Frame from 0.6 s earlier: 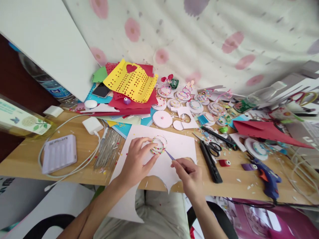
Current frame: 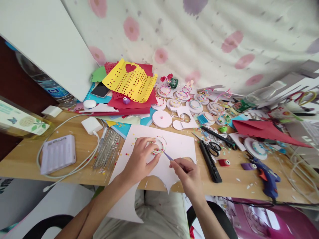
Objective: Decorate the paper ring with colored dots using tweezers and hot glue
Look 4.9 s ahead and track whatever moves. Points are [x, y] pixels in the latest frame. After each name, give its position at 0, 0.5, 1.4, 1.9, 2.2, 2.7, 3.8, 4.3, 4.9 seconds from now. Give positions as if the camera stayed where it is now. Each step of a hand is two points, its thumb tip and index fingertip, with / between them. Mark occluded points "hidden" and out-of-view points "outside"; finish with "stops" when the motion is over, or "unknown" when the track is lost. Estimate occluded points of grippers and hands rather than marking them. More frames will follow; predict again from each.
purple tweezers: [173, 161] [174, 162] [173, 163] [173, 163] [172, 163] [181, 162] [183, 160] [146, 163] [145, 158]
left hand: [158, 152]/[160, 150] [157, 152]/[159, 152] [156, 152]/[158, 153] [157, 151]/[158, 154] [156, 151]/[158, 155] [155, 151]/[157, 153] [155, 152]/[156, 144] [92, 165]/[82, 186] [93, 167]/[84, 188]
right hand: [171, 160]/[170, 169] [171, 162]/[170, 170] [170, 162]/[169, 171] [169, 162]/[169, 170] [169, 162]/[168, 171] [179, 163]/[178, 171] [183, 161]/[181, 167] [146, 162]/[145, 161] [145, 156]/[143, 155]

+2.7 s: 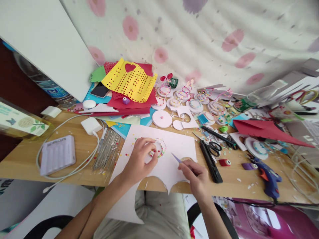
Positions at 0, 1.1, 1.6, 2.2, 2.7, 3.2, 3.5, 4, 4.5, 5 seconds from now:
purple tweezers: [181, 163] [184, 160] [146, 163] [145, 159] [160, 171] [176, 174] stops
left hand: [155, 151]/[157, 153] [155, 153]/[156, 144] [91, 166]/[82, 188] [93, 168]/[84, 189] [135, 144]/[143, 140] [131, 156]/[140, 152] [128, 154]/[130, 154] [127, 161]/[137, 157] [128, 175]/[137, 163] [133, 184]/[138, 177]
right hand: [179, 164]/[178, 171] [184, 162]/[181, 167] [146, 163]/[145, 162] [145, 157]/[143, 156] [157, 171]/[155, 168] [174, 174]/[171, 172] stops

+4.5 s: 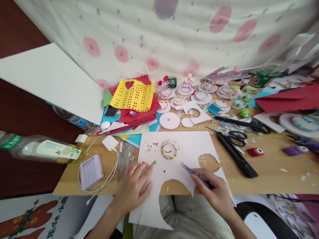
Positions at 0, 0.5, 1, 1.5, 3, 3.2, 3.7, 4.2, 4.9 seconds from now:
blue hot glue gun: [309, 143] [309, 143] [309, 143] [309, 143] [309, 143] [309, 143] [309, 143] [309, 154] outside
purple tweezers: [195, 175] [196, 175] [196, 175] [197, 176] [183, 190] [183, 188] [163, 190] [159, 199] [157, 198]
green paper dot: hidden hidden hidden hidden [163, 176] [165, 174] [154, 163] [161, 166] [159, 166]
left hand: [147, 181]/[153, 169] [153, 189]/[156, 182] [158, 194]/[157, 185] [155, 194]/[154, 185] [160, 173]/[160, 175] [170, 179]/[176, 182] [160, 171]/[162, 183] [163, 174]/[162, 189] [160, 174]/[160, 188]
right hand: [193, 175]/[190, 172] [192, 176]/[190, 173] [193, 175]/[190, 172] [193, 177]/[191, 174] [178, 188]/[177, 193] [179, 188]/[179, 193] unknown

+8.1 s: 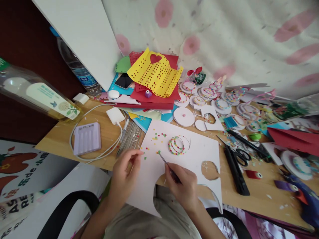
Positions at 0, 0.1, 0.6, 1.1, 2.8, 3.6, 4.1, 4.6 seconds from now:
purple tweezers: [169, 168] [173, 168] [182, 171] [186, 179] hidden hidden hidden hidden
black smartphone: [124, 81] [124, 81] [124, 81] [124, 81] [120, 76] [124, 91] [125, 99] [134, 92]
left hand: [139, 155]/[143, 154] [151, 156]/[155, 153] [154, 149]/[156, 152] [168, 156]/[168, 160] [126, 74]/[121, 73] unknown
right hand: [168, 166]/[165, 170] [172, 168]/[169, 171] [180, 172]/[178, 171] [183, 178]/[181, 183] unknown

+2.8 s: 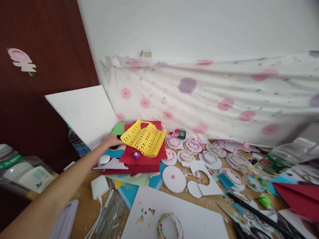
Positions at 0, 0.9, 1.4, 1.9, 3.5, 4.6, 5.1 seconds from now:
black smartphone: [118, 141] [118, 154] [119, 163] [123, 162] stops

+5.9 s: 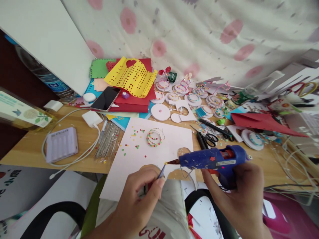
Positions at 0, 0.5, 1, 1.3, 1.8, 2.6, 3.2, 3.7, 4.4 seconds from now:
blue hot glue gun: [214, 159] [217, 160] [286, 175] [264, 165] stops
purple tweezers: [160, 175] [151, 193] [150, 182] [151, 181] [161, 177] [165, 163] [167, 150] [168, 151] [168, 154]
yellow paper dot: [165, 163] [164, 160] [156, 153] [154, 151] [159, 149] [160, 149] [161, 140] [160, 140] [159, 142]
left hand: [162, 176]/[152, 199] [160, 172]/[153, 195] [157, 164]/[154, 183] [156, 161]/[156, 180] [162, 160]/[167, 175] [163, 159]/[172, 163] [153, 139]/[156, 138] [154, 140]/[156, 140] [155, 141]/[154, 142]
right hand: [198, 167]/[216, 171] [204, 169]/[225, 164] [268, 175]/[286, 188] [253, 172]/[269, 180] [182, 178]/[171, 191] [168, 167]/[168, 180] [168, 151]/[165, 161] stops

